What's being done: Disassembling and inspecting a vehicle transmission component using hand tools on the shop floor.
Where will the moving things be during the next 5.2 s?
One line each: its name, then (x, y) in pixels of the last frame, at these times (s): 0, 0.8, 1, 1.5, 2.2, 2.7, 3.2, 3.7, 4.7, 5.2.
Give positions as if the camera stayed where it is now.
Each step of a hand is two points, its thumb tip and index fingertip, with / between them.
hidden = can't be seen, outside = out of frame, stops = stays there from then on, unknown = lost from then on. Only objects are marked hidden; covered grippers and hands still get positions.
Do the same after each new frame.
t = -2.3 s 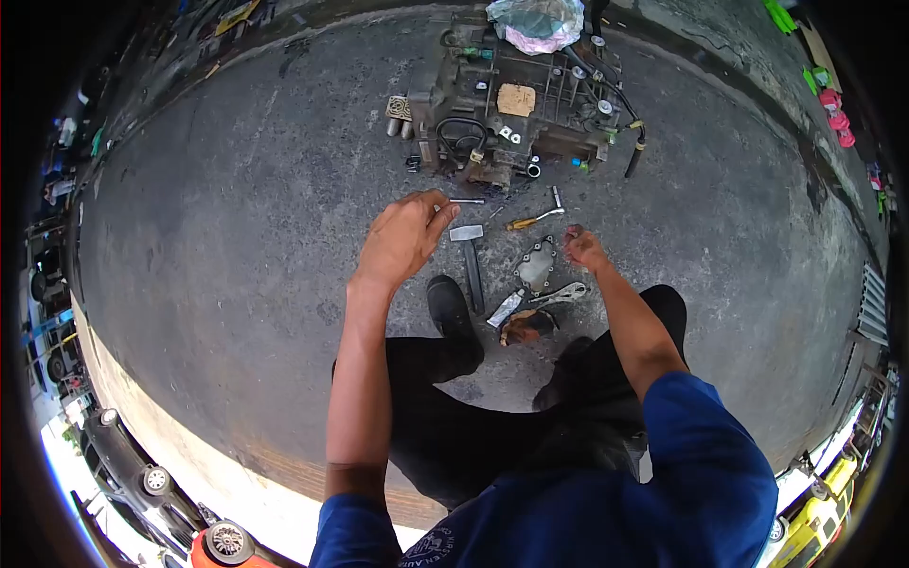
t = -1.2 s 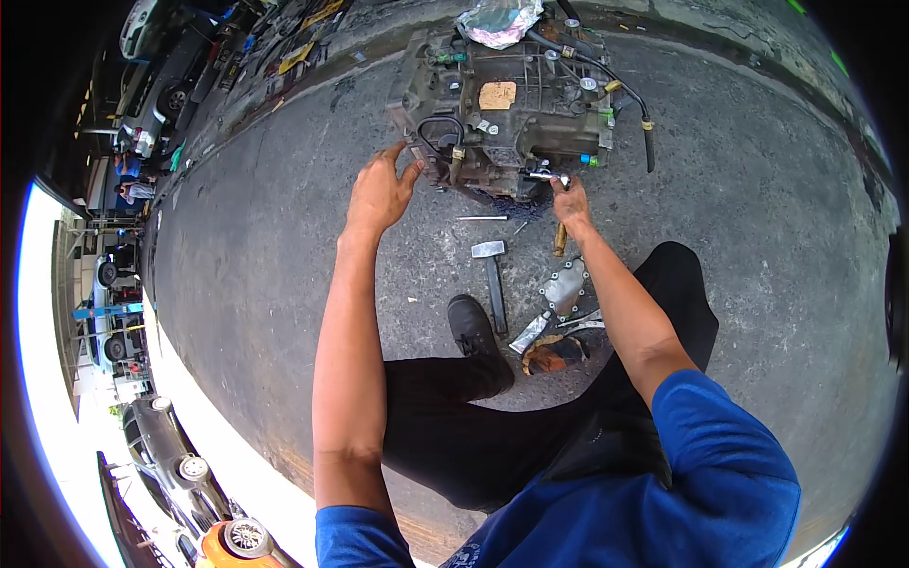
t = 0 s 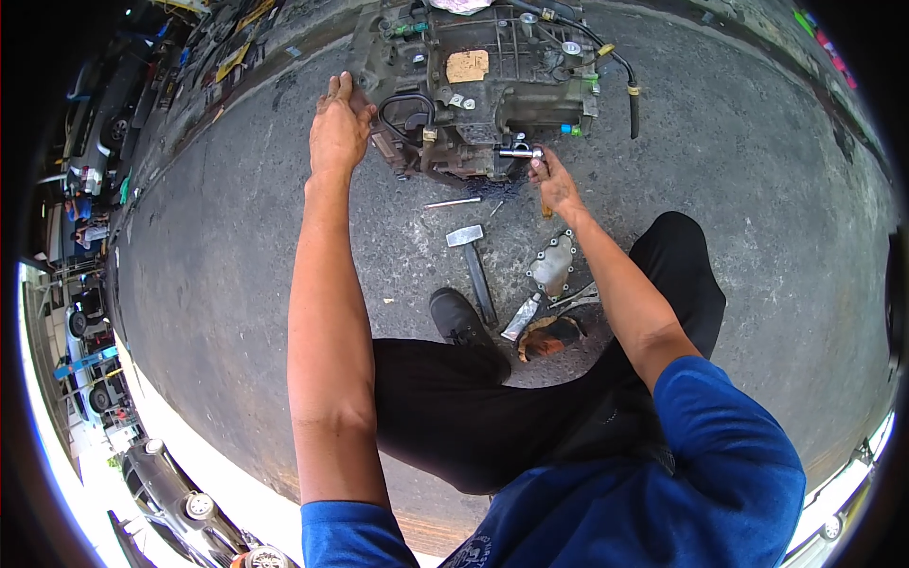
left hand: (371, 104)/(344, 70) (373, 119)/(337, 77) (375, 119)/(337, 78) (381, 122)/(337, 78) unknown
right hand: (532, 156)/(533, 144) (528, 160)/(528, 154) (530, 157)/(529, 164) (542, 154)/(535, 166) (533, 142)/(533, 159) (538, 140)/(537, 139) (537, 144)/(538, 151) (540, 142)/(542, 139) (540, 139)/(537, 149) (548, 151)/(541, 161)

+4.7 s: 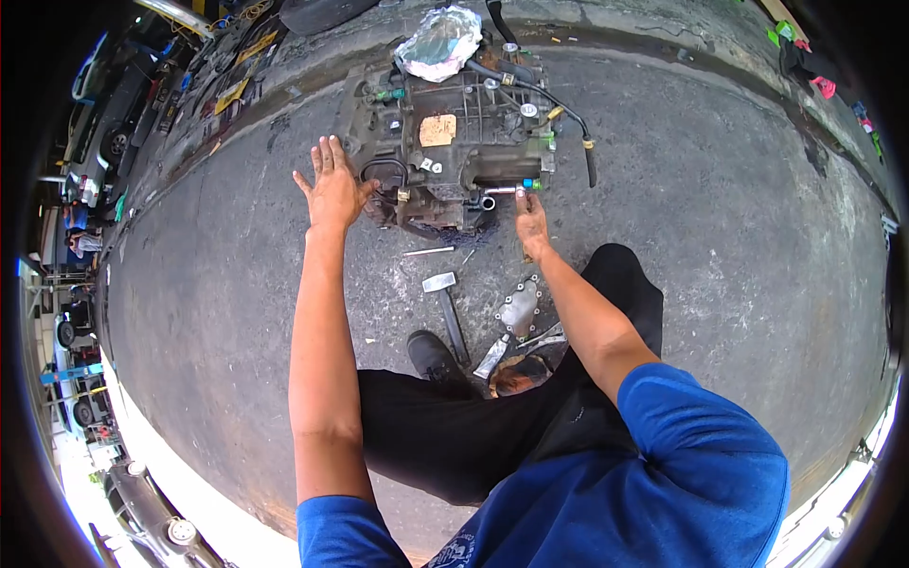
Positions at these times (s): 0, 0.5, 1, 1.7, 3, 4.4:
left hand: (371, 184)/(331, 138) (367, 182)/(329, 136) (342, 165)/(322, 147) (348, 159)/(332, 141) (346, 158)/(333, 134) (366, 162)/(346, 132)
right hand: (520, 189)/(519, 197) (529, 199)/(523, 208) (510, 204)/(504, 215) (517, 201)/(514, 216) (517, 201)/(511, 215) (521, 217)/(515, 219)

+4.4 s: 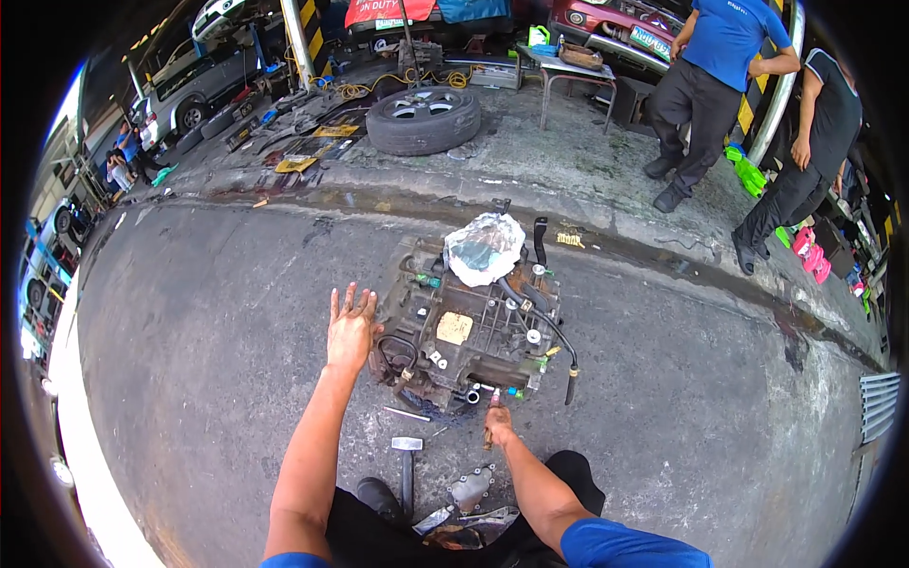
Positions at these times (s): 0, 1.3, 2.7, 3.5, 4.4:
ratchet wrench with yellow handle and long socket: (493, 413) (478, 416) (547, 393) (514, 408) (478, 414)
left hand: (379, 325)/(372, 292) (362, 322)/(353, 288) unknown
right hand: (490, 407)/(485, 407) (482, 402)/(475, 404) (545, 377)/(544, 373) (523, 388)/(518, 396) (476, 404)/(473, 411)

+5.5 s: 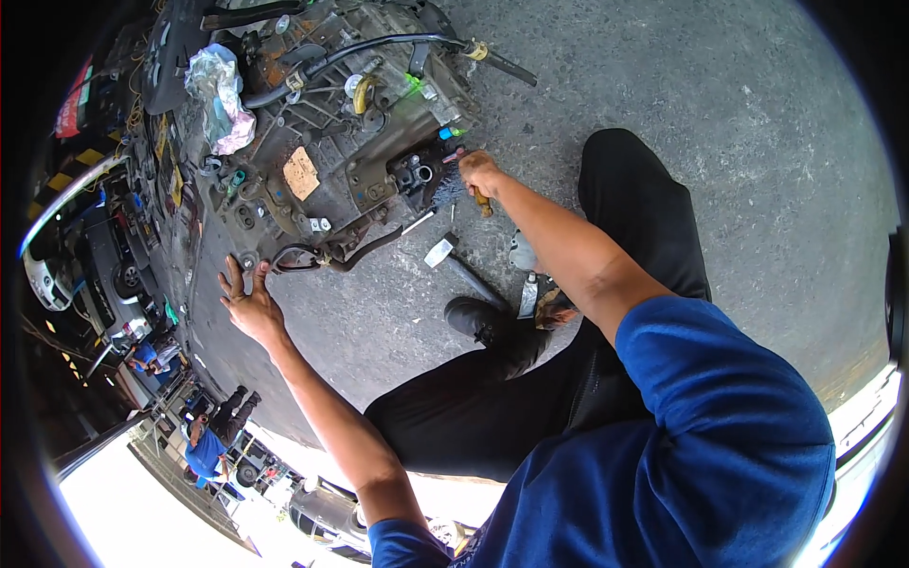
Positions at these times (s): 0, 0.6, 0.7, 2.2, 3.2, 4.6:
ratchet wrench with yellow handle and long socket: (472, 180) (476, 172) (476, 171) (482, 166) (487, 162) (494, 149)
right hand: (454, 147)/(462, 172) (462, 135)/(469, 145) (461, 137)/(469, 145) (473, 166)/(468, 160) (470, 151)/(470, 155) (475, 128)/(477, 139)

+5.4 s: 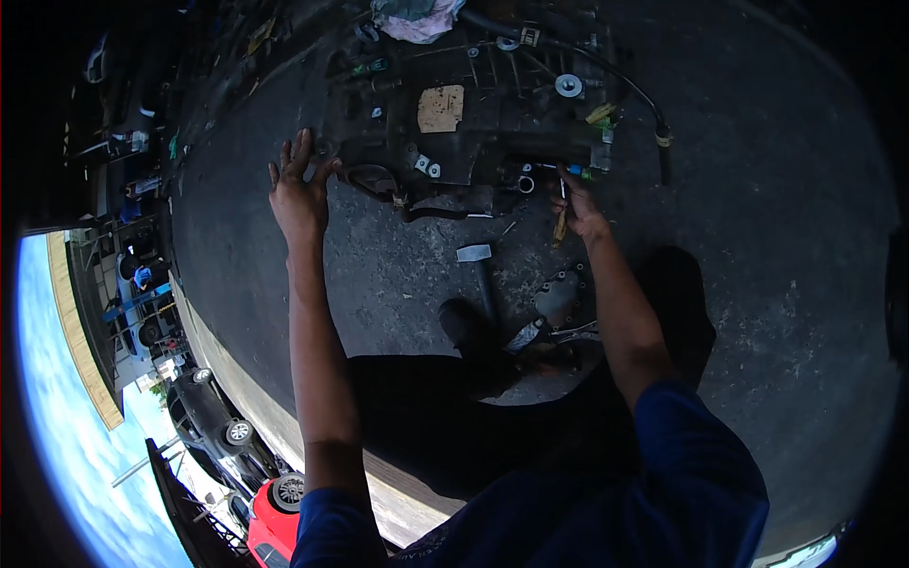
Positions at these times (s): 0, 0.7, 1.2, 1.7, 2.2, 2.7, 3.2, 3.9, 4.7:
ratchet wrench with yellow handle and long socket: (562, 203) (555, 207) (555, 206) (556, 199) (561, 209) (567, 203) (560, 194) (573, 188) (573, 202)
right hand: (567, 168)/(563, 176) (567, 172)/(547, 171) (564, 168)/(547, 172) (563, 172)/(549, 171) (559, 177)/(553, 187) (564, 187)/(572, 181) (555, 177)/(556, 184) (562, 171)/(570, 152) (567, 184)/(577, 173)

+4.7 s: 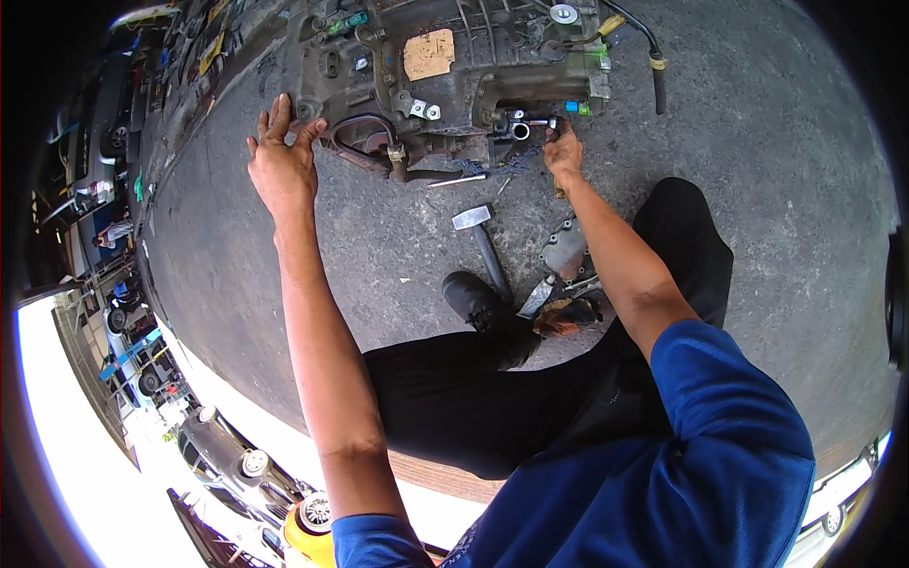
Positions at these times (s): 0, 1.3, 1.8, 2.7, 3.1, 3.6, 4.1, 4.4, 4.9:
ratchet wrench with yellow handle and long socket: (555, 155) (557, 153) (545, 157) (553, 157) (541, 157) (554, 155) (553, 155) (561, 155) (542, 168)
right hand: (546, 138)/(554, 126) (555, 142)/(559, 115) (542, 150)/(534, 146) (555, 145)/(542, 150) (543, 147)/(534, 154) (550, 147)/(544, 145) (553, 138)/(543, 145) (556, 143)/(547, 151) (544, 155)/(526, 163)

